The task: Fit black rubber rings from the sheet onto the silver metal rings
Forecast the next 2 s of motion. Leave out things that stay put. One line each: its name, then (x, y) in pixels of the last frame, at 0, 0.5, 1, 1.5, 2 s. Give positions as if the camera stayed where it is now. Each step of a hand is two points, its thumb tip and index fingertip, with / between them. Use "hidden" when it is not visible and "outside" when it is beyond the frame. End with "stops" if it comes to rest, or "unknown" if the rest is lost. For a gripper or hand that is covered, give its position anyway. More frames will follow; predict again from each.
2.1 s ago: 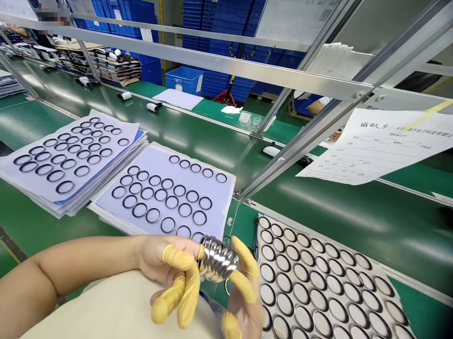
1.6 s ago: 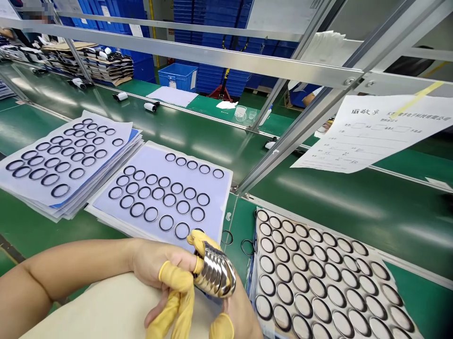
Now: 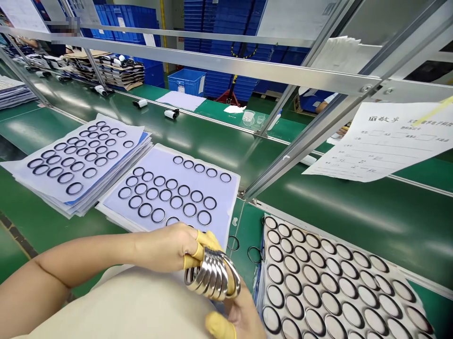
stack of silver metal rings: (212, 275) (214, 270) (222, 280) (223, 288) (239, 296)
left hand: (204, 260)/(207, 285) (204, 257)/(214, 270) (209, 266)/(217, 282) (210, 269)/(216, 277) (212, 321)/(217, 320)
right hand: (213, 323)/(205, 267) (209, 325)/(186, 285) (206, 324)/(189, 293) (207, 321)/(190, 293) outside/(188, 271)

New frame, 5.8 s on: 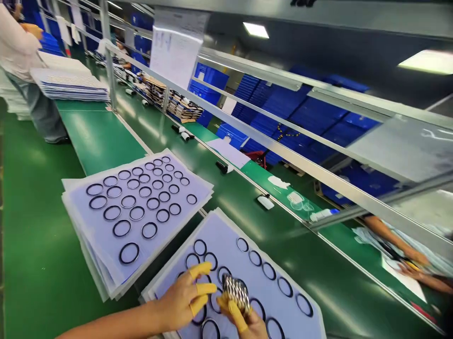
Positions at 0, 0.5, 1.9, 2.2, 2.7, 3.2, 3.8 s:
stack of silver metal rings: hidden (236, 235) outside outside (291, 313) (305, 325) (274, 295)
left hand: (203, 298)/(216, 293) (183, 280)/(194, 273) (233, 243)/(234, 236) (227, 248)/(232, 244) (205, 280)/(210, 271) (199, 282)/(205, 276) (195, 282)/(202, 277)

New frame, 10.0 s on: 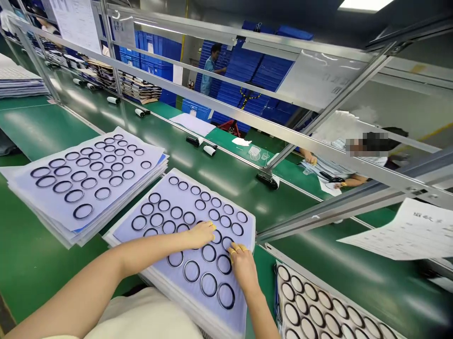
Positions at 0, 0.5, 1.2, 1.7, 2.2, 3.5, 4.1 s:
stack of silver metal rings: (229, 244) (233, 253) (204, 243) (198, 254) (206, 223) (206, 237) (187, 218)
single silver metal ring: (215, 236) (215, 230) (190, 236) (189, 255) hidden hidden hidden
single silver metal ring: (189, 218) (189, 218) (189, 218) (189, 218) (190, 217) (191, 239) hidden
left hand: (217, 242)/(219, 237) (207, 228)/(208, 237) (184, 231)/(186, 242) (183, 243)/(181, 253) (189, 219)/(189, 220) (179, 219)/(178, 229) (175, 217)/(175, 220)
right hand: (232, 253)/(226, 250) (243, 269)/(236, 271) (222, 261)/(216, 260) (211, 268)/(203, 265) (207, 229)/(207, 230) (220, 254)/(214, 251) (187, 228)/(184, 231)

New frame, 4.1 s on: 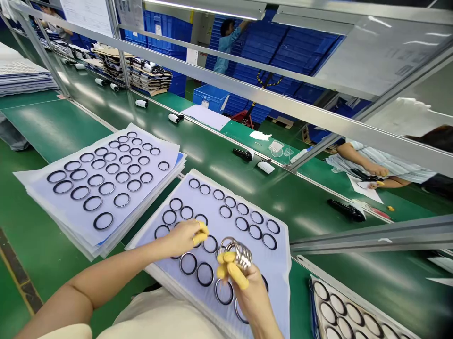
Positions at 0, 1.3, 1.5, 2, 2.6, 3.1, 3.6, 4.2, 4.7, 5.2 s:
stack of silver metal rings: (236, 254) (232, 258) (233, 266) (229, 268) (247, 285) (250, 296) (233, 307) (266, 333) outside outside
single silver metal ring: (201, 221) (206, 247) (208, 254) hidden hidden hidden hidden hidden hidden hidden
single silver metal ring: (187, 213) hidden hidden (184, 215) (204, 223) (232, 291) hidden hidden hidden hidden
left hand: (205, 236)/(205, 239) (193, 237)/(193, 244) (193, 242)/(192, 249) (193, 228)/(194, 225) (199, 214)/(195, 223) (224, 268)/(219, 274) (222, 297)/(247, 278) (275, 329)/outside outside outside
right hand: (227, 257)/(219, 256) (243, 267)/(234, 270) (240, 272)/(232, 270) (236, 285)/(233, 289) (253, 297)/(243, 289) (250, 314)/(236, 306) (219, 337)/(208, 325) outside/(267, 329) outside outside

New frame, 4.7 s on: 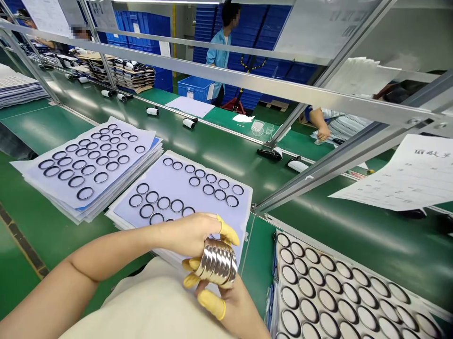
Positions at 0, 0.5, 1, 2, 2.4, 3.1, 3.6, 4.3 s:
stack of silver metal rings: (217, 263) (242, 292) (248, 313) (256, 305) (263, 310) (268, 322) (271, 329) (276, 326)
left hand: (219, 246)/(238, 251) (245, 274)/(259, 284) (255, 298)/(271, 307) (254, 283)/(269, 299) (269, 298)/(282, 310) (272, 314)/(290, 304) (251, 312)/(245, 328) (260, 305)/(241, 332)
right hand: (201, 295)/(186, 284) (214, 310)/(204, 294) (223, 308)/(221, 311) unknown

